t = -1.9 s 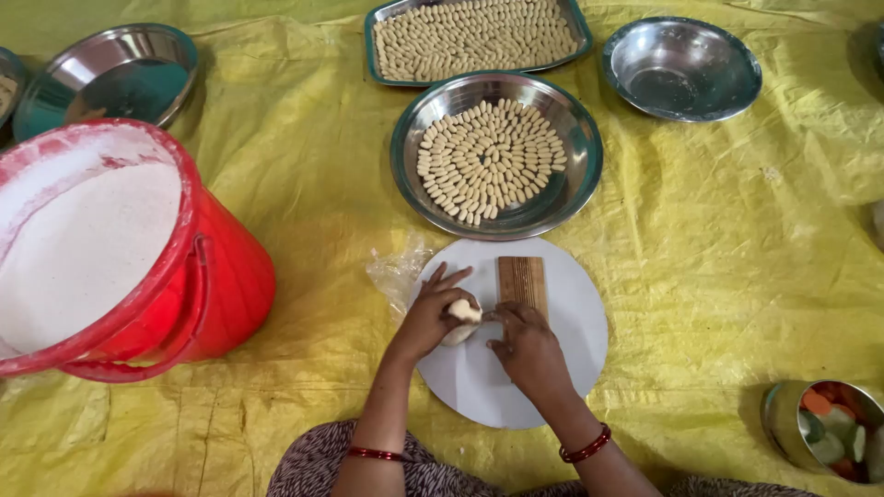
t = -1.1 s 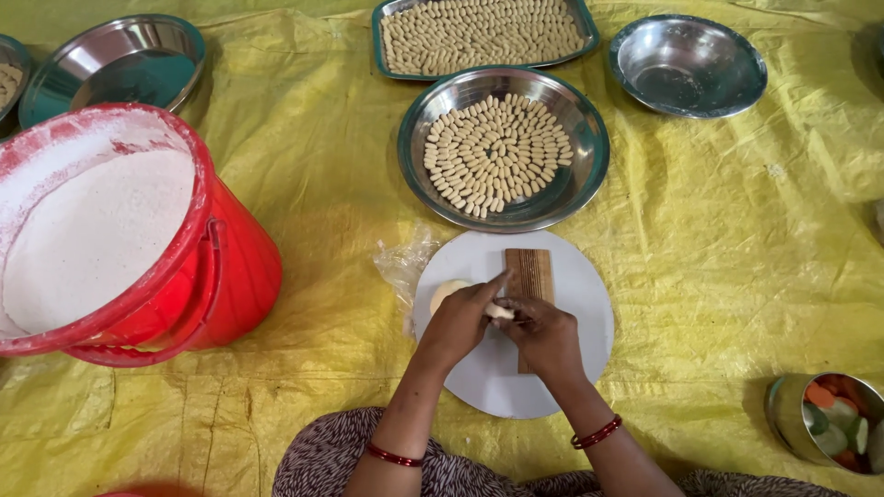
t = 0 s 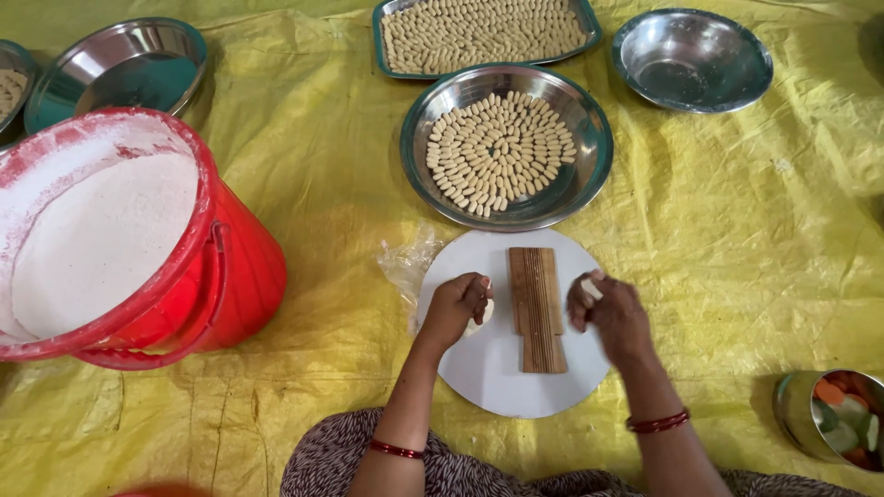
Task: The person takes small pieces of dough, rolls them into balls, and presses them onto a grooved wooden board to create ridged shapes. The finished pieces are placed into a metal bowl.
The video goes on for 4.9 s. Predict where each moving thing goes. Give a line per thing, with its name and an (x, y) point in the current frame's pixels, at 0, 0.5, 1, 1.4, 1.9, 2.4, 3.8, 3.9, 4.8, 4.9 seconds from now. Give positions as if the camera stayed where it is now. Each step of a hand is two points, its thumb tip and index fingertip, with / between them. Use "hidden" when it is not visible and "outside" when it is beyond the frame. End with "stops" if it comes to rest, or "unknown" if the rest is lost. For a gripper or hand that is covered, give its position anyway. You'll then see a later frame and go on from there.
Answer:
small dough piece: (591, 289) (572, 287) (566, 276) stops
left hand: (488, 278)/(492, 298) (486, 276)/(495, 260) (487, 287)/(481, 250) (505, 304)/(494, 253) (508, 306)/(510, 307) (491, 287)/(483, 313) (488, 281)/(496, 305) (495, 290)/(491, 273) (504, 317)/(494, 263) (504, 320)/(504, 266)
right hand: (589, 282)/(584, 303) (576, 283)/(586, 294) (514, 317)/(522, 285) (504, 321)/(501, 295) (518, 318)/(507, 296) (583, 280)/(571, 297) (500, 319)/(490, 291) (502, 317)/(496, 281) (505, 324)/(500, 309) (504, 323)/(505, 316)

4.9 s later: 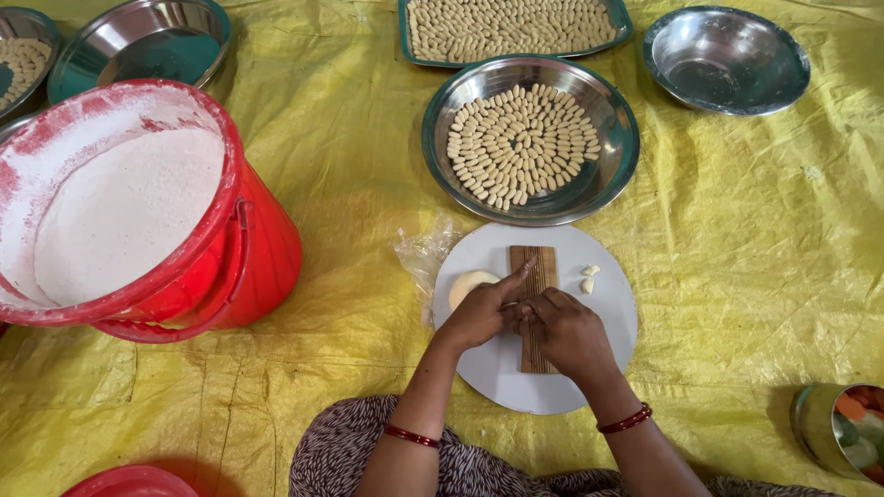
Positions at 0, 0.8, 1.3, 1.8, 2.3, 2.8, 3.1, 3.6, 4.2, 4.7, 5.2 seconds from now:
strip of dough: (512, 305) (501, 294) (470, 279) (471, 282) (473, 286) (474, 289) (471, 335) hidden hidden (499, 297) (500, 295)
left hand: (529, 313)/(531, 259) (505, 278)/(508, 249) (450, 259)/(451, 229) (423, 274)/(466, 246) (432, 282)/(457, 239) (445, 258)/(450, 231) (476, 267)/(508, 256) (537, 288)/(540, 288) (522, 308)/(521, 316) (499, 266)/(497, 294) (516, 282)/(524, 272)
right hand: (530, 316)/(531, 309) (605, 283)/(618, 291) (470, 229)/(471, 200) (461, 206)/(473, 175) (485, 210)/(483, 191) (453, 339)/(459, 303) (509, 328)/(512, 315) (523, 316)/(525, 308) (530, 315)/(525, 303) (624, 271)/(607, 274) (618, 273)/(619, 274)

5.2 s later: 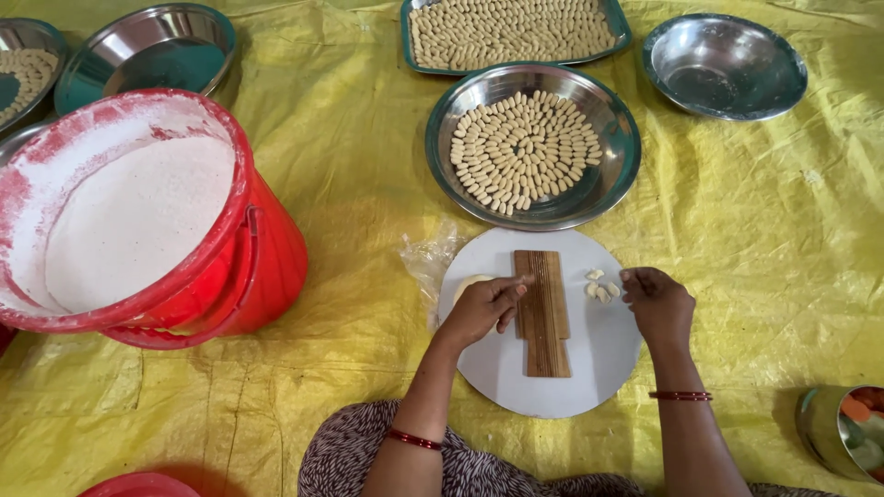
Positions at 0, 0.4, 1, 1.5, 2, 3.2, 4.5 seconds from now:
large dough lump: (470, 289) (470, 289) (470, 289) (470, 289) (470, 289) (489, 300) (497, 295)
small dough piece: hidden hidden hidden (616, 273) hidden (648, 256) (634, 255)
left hand: (525, 286)/(532, 276) (524, 315)/(532, 273) (527, 317)/(533, 272) (510, 277)/(523, 262) (519, 293)/(516, 256) (428, 253)/(444, 243) (514, 317)/(497, 270)
right hand: (624, 276)/(625, 277) (516, 327)/(515, 301) (530, 324)/(527, 311) (633, 271)/(623, 273) (595, 270)/(592, 268) (656, 255)/(635, 262) (643, 255)/(628, 254)

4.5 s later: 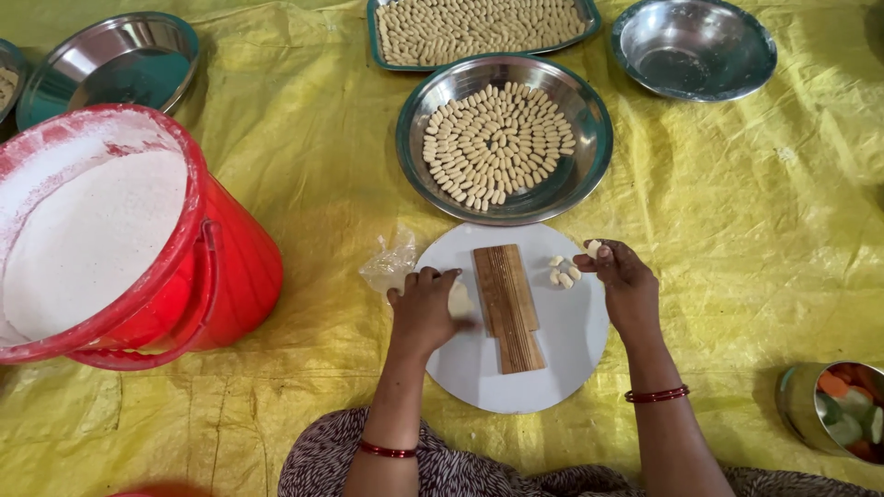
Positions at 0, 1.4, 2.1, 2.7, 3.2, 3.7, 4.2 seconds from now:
large dough lump: (454, 298) (429, 300) stops
grooved wooden board: (507, 308) (473, 301) stops
small dough piece: (594, 248) (462, 314) (450, 356) (459, 355) (459, 330) (496, 310) hidden
left hand: (477, 318)/(458, 271) (408, 313)/(398, 302) (401, 303)/(392, 300) (402, 303)/(394, 298) (404, 304)/(395, 300) (403, 302)/(389, 287) (430, 255)/(457, 233)
right hand: (602, 248)/(589, 247) (480, 348)/(474, 293) (472, 372)/(454, 334) (479, 364)/(466, 330) (479, 338)/(470, 313) (505, 328)/(498, 305) (489, 329)/(454, 309)

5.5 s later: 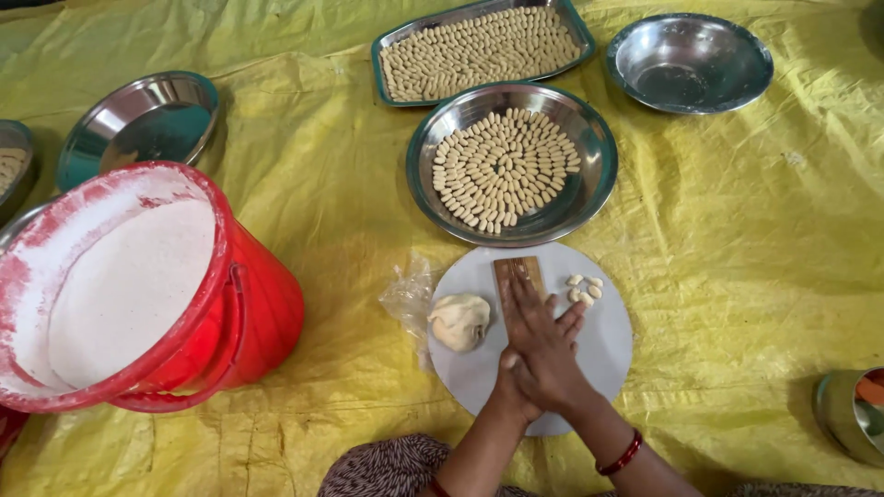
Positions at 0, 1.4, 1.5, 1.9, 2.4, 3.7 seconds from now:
small dough piece: hidden (501, 357) (499, 357) (566, 288) (528, 337) (501, 291)
left hand: (503, 304)/(545, 290) (455, 302)/(519, 279) (449, 305)/(511, 280) (541, 339)/(535, 320) (520, 375)/(517, 340) (509, 370)/(510, 349)
right hand: (497, 353)/(501, 295) (512, 337)/(504, 311) (505, 358)/(499, 335) (566, 299)/(566, 286) (527, 336)/(530, 325) (501, 297)/(501, 285)

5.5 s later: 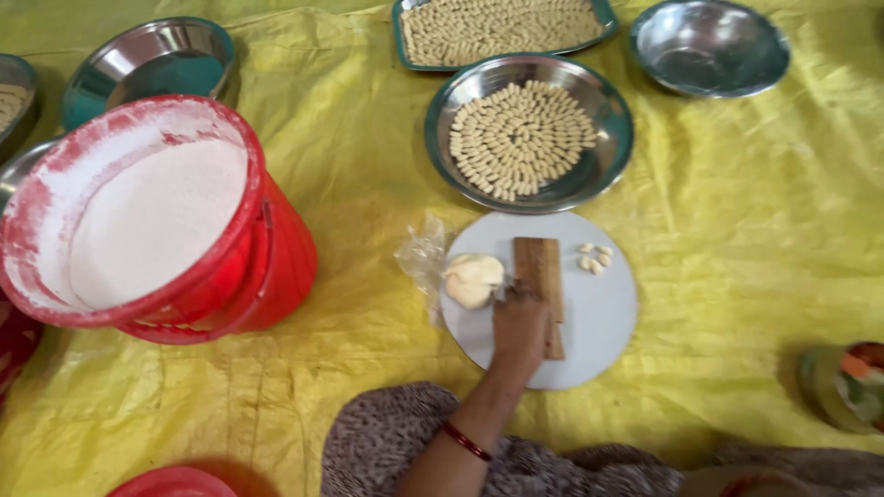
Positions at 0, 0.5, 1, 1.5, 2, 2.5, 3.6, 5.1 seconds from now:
left hand: (536, 322)/(533, 311) (553, 329)/(548, 312) (565, 335)/(563, 319) (561, 337)/(557, 320) (554, 349)/(552, 318) (509, 243)/(554, 235) (468, 232)/(534, 208) (525, 237)/(575, 216)

